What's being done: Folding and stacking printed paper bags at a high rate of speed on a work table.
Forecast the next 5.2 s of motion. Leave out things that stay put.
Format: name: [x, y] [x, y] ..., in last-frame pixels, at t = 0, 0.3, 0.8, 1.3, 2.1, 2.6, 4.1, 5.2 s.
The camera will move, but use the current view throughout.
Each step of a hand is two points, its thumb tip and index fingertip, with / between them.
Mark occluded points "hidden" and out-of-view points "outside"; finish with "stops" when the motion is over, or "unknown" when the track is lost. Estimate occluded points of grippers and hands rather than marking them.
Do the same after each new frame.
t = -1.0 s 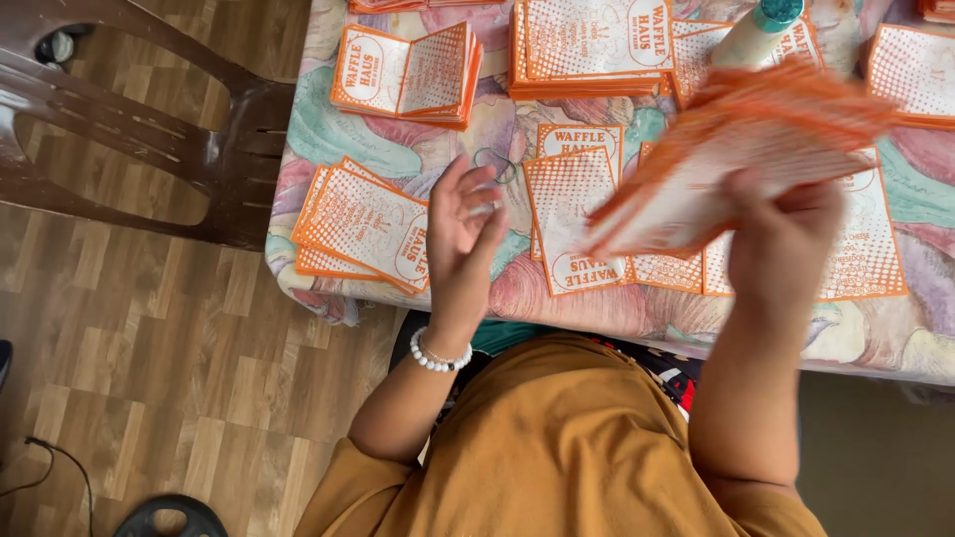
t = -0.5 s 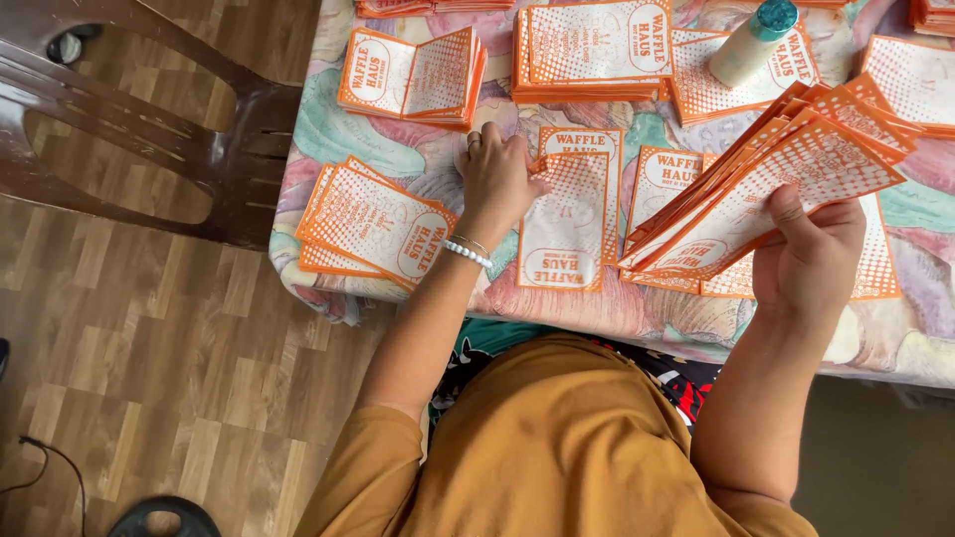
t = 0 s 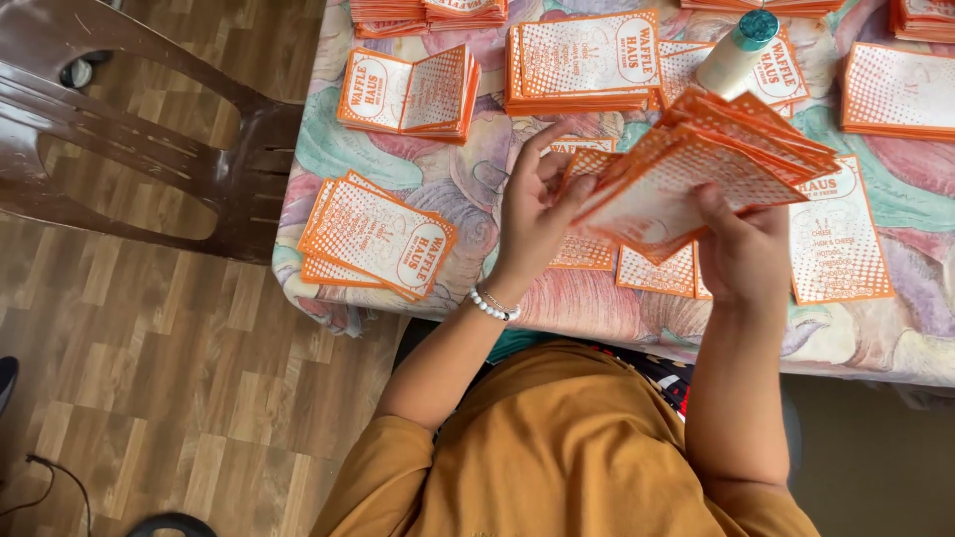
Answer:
bundle of orange and white paper bags: [701, 172] [654, 178] [658, 196] [655, 170] [664, 191] [692, 146] [609, 75] outside
left hand: [592, 180]/[569, 127] [613, 219]/[597, 159] [627, 221]/[611, 159] [635, 216]/[612, 157] [624, 207]/[618, 205] [626, 229]/[613, 168] [535, 88]/[540, 74] [524, 16]/[527, 10]
right hand: [705, 189]/[725, 146] [628, 209]/[658, 164] [659, 202]/[711, 153] [654, 217]/[736, 135] [671, 229]/[690, 166] [705, 181]/[724, 133] [669, 82]/[671, 82] outside

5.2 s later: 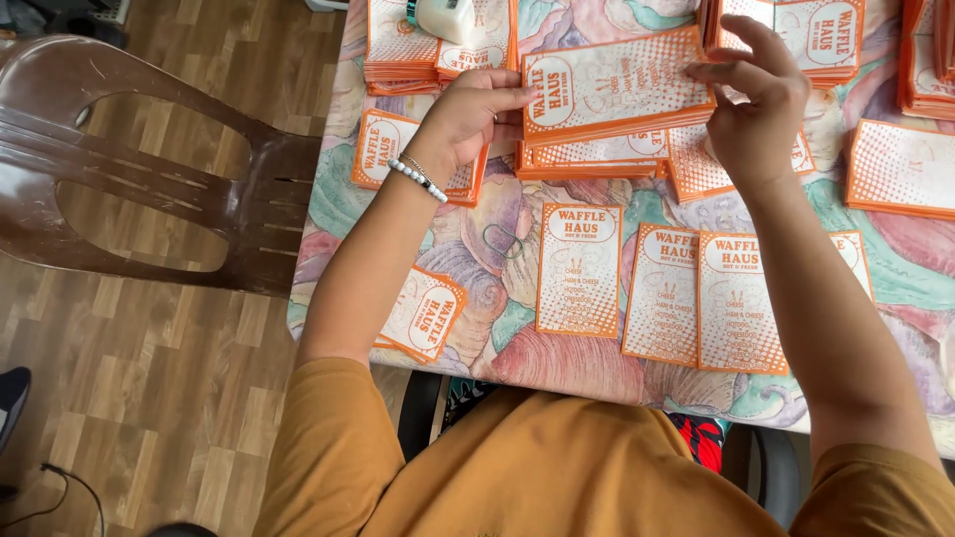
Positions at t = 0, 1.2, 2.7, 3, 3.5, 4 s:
bundle of orange and white paper bags: [615, 85] [594, 119] [587, 134] [577, 139] stops
left hand: [538, 97]/[541, 89] [540, 105]/[522, 89] [530, 187]/[591, 70] [585, 197]/[589, 67] [577, 142]/[572, 93] [572, 148]/[582, 98]
right hand: [727, 85]/[693, 68] [643, 109]/[678, 132] [622, 188]/[585, 76] [600, 171]/[606, 52] [584, 132]/[590, 90] [579, 134]/[588, 92]

